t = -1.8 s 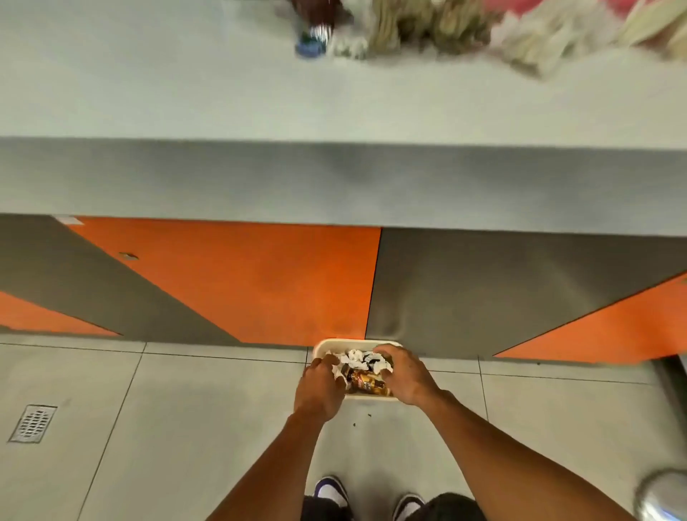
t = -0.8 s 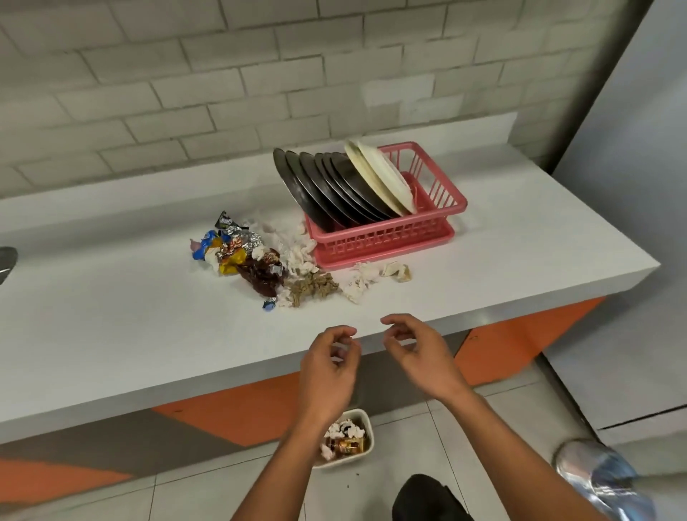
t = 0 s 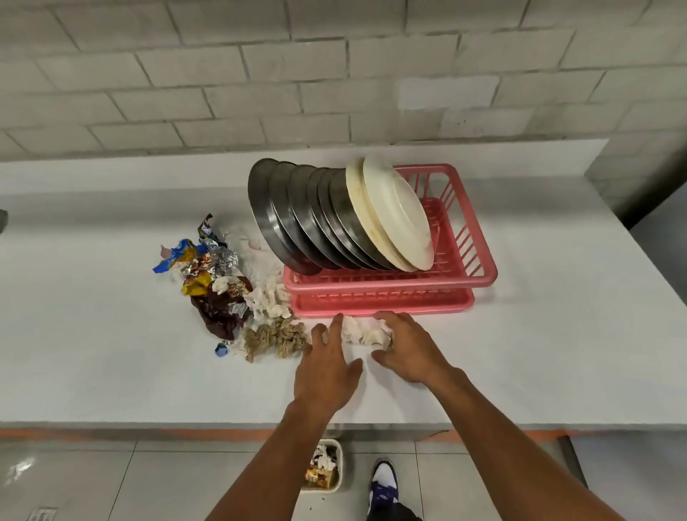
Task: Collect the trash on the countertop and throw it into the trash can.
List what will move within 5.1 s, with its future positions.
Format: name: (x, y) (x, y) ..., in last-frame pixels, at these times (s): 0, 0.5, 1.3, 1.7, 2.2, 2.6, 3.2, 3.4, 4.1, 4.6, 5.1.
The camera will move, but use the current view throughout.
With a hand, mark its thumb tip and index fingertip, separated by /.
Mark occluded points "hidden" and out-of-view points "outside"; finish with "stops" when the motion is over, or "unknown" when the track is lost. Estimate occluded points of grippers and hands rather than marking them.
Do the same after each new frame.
crumpled off-white tissues: (366, 333) (366, 336) (324, 420) (283, 505) (292, 474) (298, 462) stops
left hand: (361, 357)/(336, 311) (366, 347)/(357, 316) (315, 445)/(316, 405) outside/(271, 507) (288, 489)/(281, 468) (295, 475)/(290, 464) (289, 478)/(292, 459) (289, 480)/(294, 467) (188, 474)/(199, 458) (157, 390)/(158, 371) (217, 318)/(198, 310)
right hand: (372, 355)/(376, 315) (365, 349)/(357, 325) (314, 457)/(312, 397) outside/(280, 501) (291, 490)/(296, 477) (297, 471)/(297, 463) (303, 466)/(300, 460) (296, 472)/(295, 466) (224, 448)/(219, 449) (212, 371)/(222, 344) (208, 283)/(222, 265)

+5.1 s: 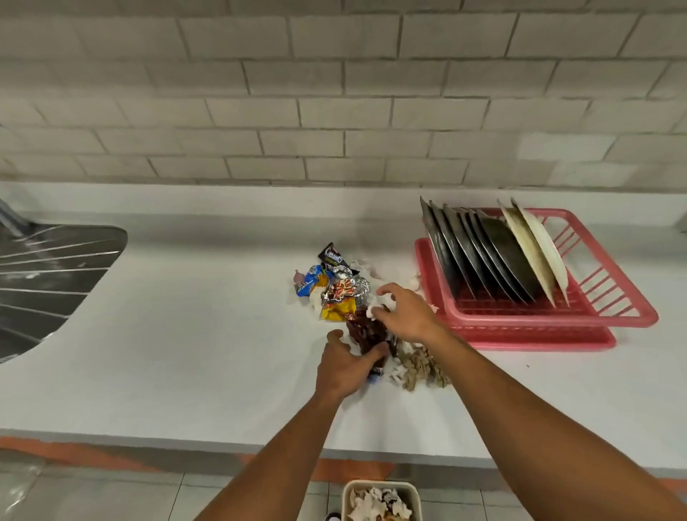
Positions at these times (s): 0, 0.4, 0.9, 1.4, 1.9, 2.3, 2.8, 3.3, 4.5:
dark red snack wrapper: (368, 330) (363, 332) (356, 305) (409, 327) (464, 385) (475, 397) (483, 406) (472, 391) (485, 418)
small blue foil scrap: (374, 376) (374, 376) (374, 376) (374, 376) (375, 372) (362, 355) hidden hidden hidden
crumpled brown paper: (423, 367) (423, 367) (423, 367) (423, 367) (423, 367) (423, 367) (423, 367) (427, 365) (406, 379)
left hand: (387, 342)/(346, 334) (379, 339)/(360, 329) (360, 316)/(349, 297) (379, 341)/(376, 305) (379, 375)/(381, 365) (362, 359)/(362, 359) (386, 344)/(386, 361) (432, 355)/(406, 351) (402, 372)/(406, 386)
right hand: (372, 308)/(376, 291) (359, 311)/(362, 303) (326, 304)/(344, 281) (394, 321)/(404, 300) (456, 378)/(459, 361) (467, 389)/(472, 377) (473, 399)/(478, 381) (461, 387)/(448, 378) (481, 419)/(464, 386)

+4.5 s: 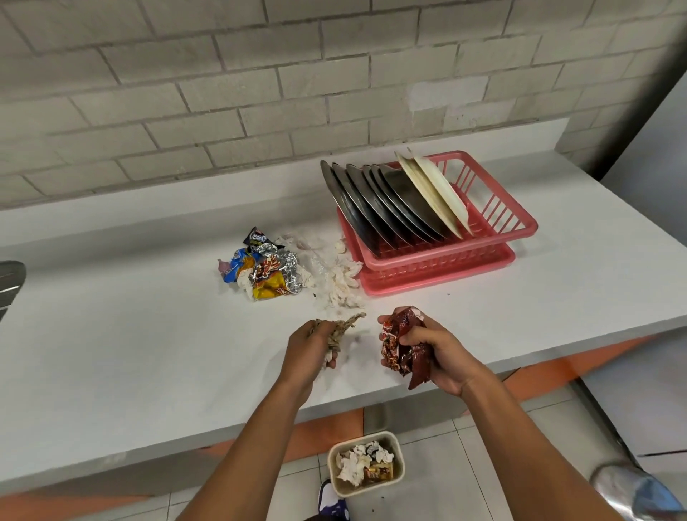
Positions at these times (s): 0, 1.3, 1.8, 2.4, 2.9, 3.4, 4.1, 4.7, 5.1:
dark red snack wrapper: (407, 345) (376, 459) (370, 465) (375, 468) stops
crumpled brown paper: (339, 333) (355, 462) (358, 465) (361, 467) (357, 460) (357, 460) (357, 460) (357, 460) hidden
left hand: (331, 327)/(338, 339) (362, 463)/(356, 459) (366, 472)/(359, 451) (354, 468)/(354, 464) (353, 469)/(359, 447) (361, 459)/(365, 458) (421, 441)/(423, 439) (335, 363)/(328, 348) (335, 318)/(300, 282)
right hand: (401, 346)/(385, 323) (374, 478)/(371, 459) (372, 478)/(362, 454) (380, 478)/(373, 466) (378, 476)/(372, 461) (375, 457)/(372, 463) (444, 425)/(437, 419) (363, 343)/(369, 303) (308, 288)/(333, 255)

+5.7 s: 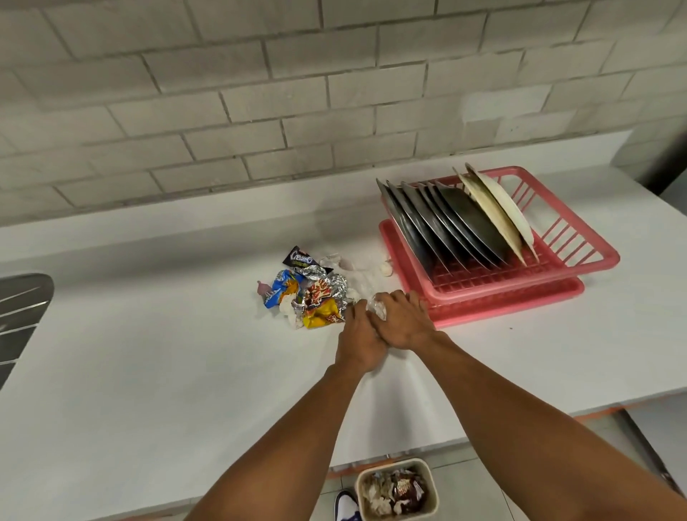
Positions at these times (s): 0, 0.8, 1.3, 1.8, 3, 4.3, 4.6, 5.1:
crumpled white tissue: (378, 309) (375, 316) (392, 326) (398, 340) (387, 354) (375, 332) (375, 332) (407, 365)
blue snack wrapper: (280, 288) (280, 288) (280, 288) (280, 288) (280, 288) (286, 282) (266, 269) (334, 336)
left hand: (389, 337)/(367, 303) (374, 330)/(373, 318) (369, 330)/(360, 309) (363, 321)/(357, 319) (376, 348)/(373, 350) (291, 296)/(279, 278) (277, 281)/(264, 267) (349, 349)/(343, 336)
right hand: (369, 311)/(377, 296) (367, 306)/(374, 307) (389, 320)/(397, 314) (383, 331)/(398, 331) (379, 334)/(378, 332) (359, 319)/(366, 318) (358, 318)/(364, 317) (385, 355)/(395, 355)

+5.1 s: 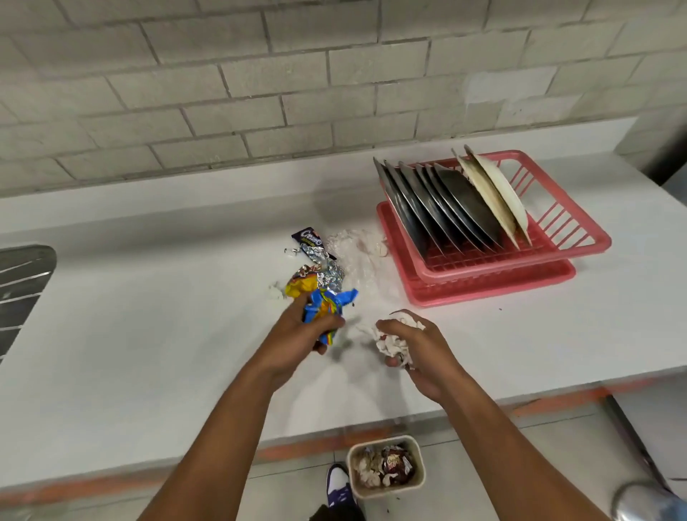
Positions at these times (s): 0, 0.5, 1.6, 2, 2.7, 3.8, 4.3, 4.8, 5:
crumpled white tissue: (396, 338) (468, 469) (392, 454) (400, 461) stops
blue snack wrapper: (326, 309) (418, 463) (379, 456) (377, 464) stops
yellow and silver foil wrapper: (312, 280) (312, 280) (312, 280) (312, 280) (312, 280) (312, 280) (309, 287) (297, 291) (292, 299)
left hand: (340, 322)/(335, 310) (452, 491)/(431, 457) (391, 466)/(372, 448) (388, 470)/(374, 449) (425, 488)/(426, 483) (286, 325)/(264, 300) (286, 297)/(280, 283) (264, 308)/(274, 294) (267, 294)/(289, 290)
right hand: (375, 329)/(385, 329) (455, 471)/(456, 466) (391, 469)/(395, 454) (405, 472)/(397, 452) (447, 487)/(435, 474) (322, 308)/(334, 286) (312, 285)/(319, 288) (306, 284)/(306, 287) (299, 294)/(300, 292)

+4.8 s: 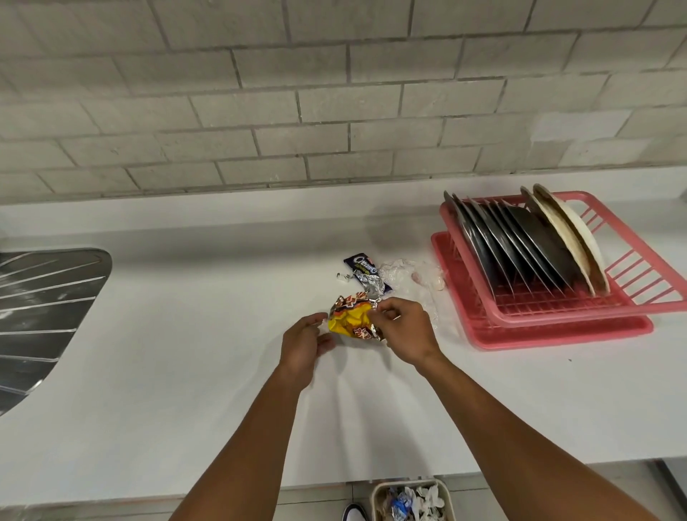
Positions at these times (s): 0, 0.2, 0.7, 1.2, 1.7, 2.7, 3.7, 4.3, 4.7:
yellow and silver foil wrapper: (354, 319) (347, 326) (367, 334) (378, 329) (389, 324) (405, 329) (545, 520) (457, 500) (418, 507)
dark purple and silver sachet: (367, 274) (367, 274) (367, 274) (367, 274) (367, 274) (374, 281) (485, 516) outside (410, 515)
left hand: (319, 333)/(330, 320) (327, 321)/(349, 318) (364, 319)/(371, 313) (369, 307)/(372, 318) (357, 281)/(351, 283) (354, 282)/(357, 265) (476, 495)/(488, 502) outside outside/(399, 509)
right hand: (370, 314)/(372, 318) (362, 324)/(364, 323) (368, 312)/(380, 306) (373, 308)/(361, 316) (389, 299)/(385, 307) (405, 299)/(402, 312) (559, 500)/(553, 519) outside/(456, 497) outside/(417, 496)

